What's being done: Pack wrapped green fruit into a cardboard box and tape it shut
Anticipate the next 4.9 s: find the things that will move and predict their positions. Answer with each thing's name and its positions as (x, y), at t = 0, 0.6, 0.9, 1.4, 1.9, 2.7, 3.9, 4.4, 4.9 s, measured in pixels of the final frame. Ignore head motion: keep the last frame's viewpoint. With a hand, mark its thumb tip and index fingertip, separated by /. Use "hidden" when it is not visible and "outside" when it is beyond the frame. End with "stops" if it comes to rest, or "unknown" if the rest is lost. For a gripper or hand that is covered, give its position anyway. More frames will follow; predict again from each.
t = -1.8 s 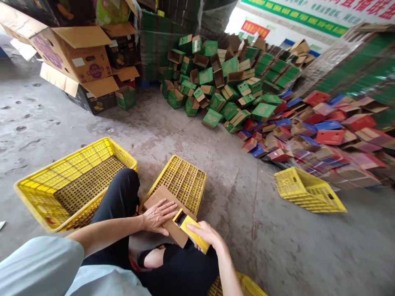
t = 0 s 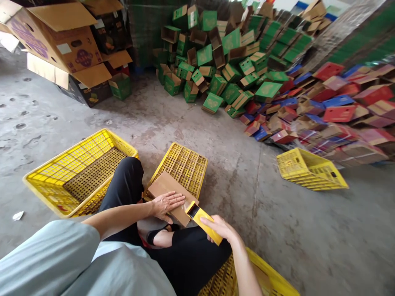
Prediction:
small brown cardboard box: (172, 196) (173, 194) (174, 194) (174, 196) (177, 197) (178, 198) (177, 198) (173, 199) (180, 212)
yellow tape dispenser: (204, 223) (204, 223) (203, 225) (202, 226) (204, 232) (212, 242) hidden (204, 241) (223, 249)
left hand: (173, 224)/(185, 202) (177, 217)/(189, 208) (174, 215)/(186, 212) (171, 212)/(180, 214) (178, 221)/(189, 210) (176, 226)/(189, 213) (182, 236)/(197, 222) (166, 174)/(163, 177) (164, 182)/(168, 188)
right hand: (200, 217)/(204, 227) (200, 214)/(203, 227) (200, 216)/(203, 227) (201, 216)/(204, 227) (201, 223)/(203, 235) (208, 230)/(209, 245) unknown

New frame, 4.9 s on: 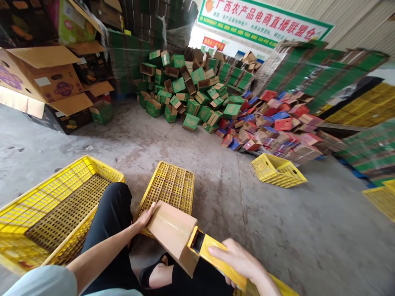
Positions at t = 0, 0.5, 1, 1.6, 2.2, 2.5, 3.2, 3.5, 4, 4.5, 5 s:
small brown cardboard box: (173, 233) (163, 226) (165, 229) (170, 230) (165, 224) (164, 221) (162, 213) (163, 214) (163, 219) (162, 216) (162, 213)
yellow tape dispenser: (218, 258) (194, 232) (192, 234) (199, 243) (199, 240) (191, 233) (198, 241) (203, 244) (199, 247) (194, 241) (203, 251)
left hand: (154, 203)/(158, 208) (166, 208)/(175, 201) (157, 243)/(172, 223) (159, 248)/(173, 224) (153, 239)/(171, 217) (160, 242)/(173, 211) (151, 233)/(166, 205) (151, 232)/(166, 206) (150, 237)/(168, 213) (161, 244)/(178, 218) (159, 241)/(177, 216)
right hand: (208, 246)/(219, 255) (188, 222)/(194, 238) (188, 226)/(193, 237) (198, 236)/(200, 246) (194, 234)/(198, 244) (186, 225)/(190, 238) (194, 235)/(196, 244) (199, 234)/(200, 246) (196, 238)/(199, 249) (192, 234)/(193, 245) (202, 246)/(202, 254)

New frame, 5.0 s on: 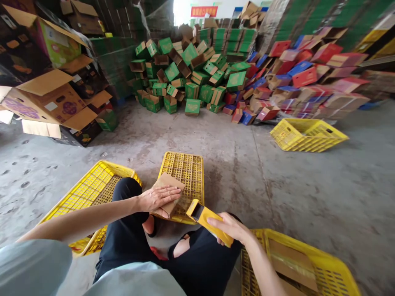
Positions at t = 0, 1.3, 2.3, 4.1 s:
small brown cardboard box: (166, 195) (167, 193) (169, 192) (162, 203)
yellow tape dispenser: (210, 223) hidden (191, 184) (191, 184)
left hand: (168, 220)/(181, 195) (167, 221)/(181, 198) (171, 217)/(180, 185) (154, 199)/(157, 184)

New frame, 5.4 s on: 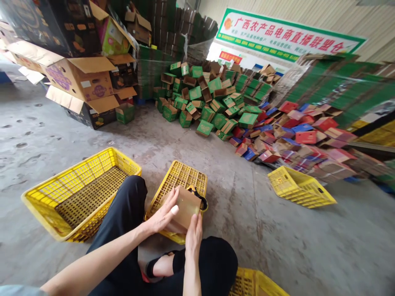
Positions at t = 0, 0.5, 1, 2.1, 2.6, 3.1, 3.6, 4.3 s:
small brown cardboard box: (184, 210) (181, 220) (177, 222) (180, 220) stops
left hand: (177, 207)/(179, 191) (200, 243)/(197, 212) (197, 242)/(196, 224) (167, 226)/(164, 206) (157, 222)/(162, 206) (163, 225)/(165, 210) (170, 217)/(171, 201) (165, 212)/(167, 200)

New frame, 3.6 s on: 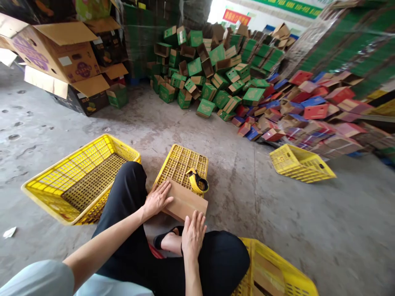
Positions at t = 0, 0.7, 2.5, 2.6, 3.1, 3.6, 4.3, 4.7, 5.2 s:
small brown cardboard box: (185, 202) (185, 205) (197, 207) (198, 209) (200, 208) (201, 207) (203, 206) (203, 202) (202, 207)
left hand: (173, 200)/(173, 185) (168, 196)/(169, 185) (208, 233)/(216, 206) (211, 236)/(219, 211) (185, 229)/(197, 207) (189, 226)/(195, 206) (204, 221)/(203, 198) (195, 206)/(203, 195) (199, 211)/(203, 198)
right hand: (187, 218)/(196, 211) (182, 206)/(188, 197) (207, 214)/(208, 204) (215, 216)/(216, 205) (220, 213)/(220, 204) (190, 216)/(195, 201) (206, 215)/(212, 204) (199, 205)/(200, 193) (209, 209)/(217, 199)

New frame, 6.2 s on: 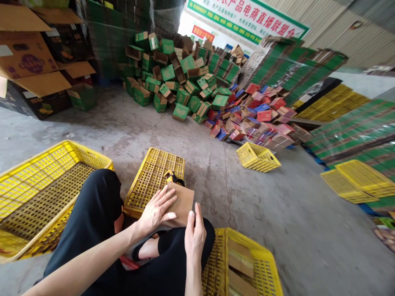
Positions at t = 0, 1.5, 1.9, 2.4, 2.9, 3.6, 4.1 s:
small brown cardboard box: (178, 206) (153, 200) (154, 199) stops
left hand: (175, 217)/(177, 198) (180, 228)/(177, 206) (168, 219)/(165, 198) (153, 209)/(149, 192) (141, 206)/(136, 189) (138, 203)/(138, 189) (134, 205)/(137, 191)

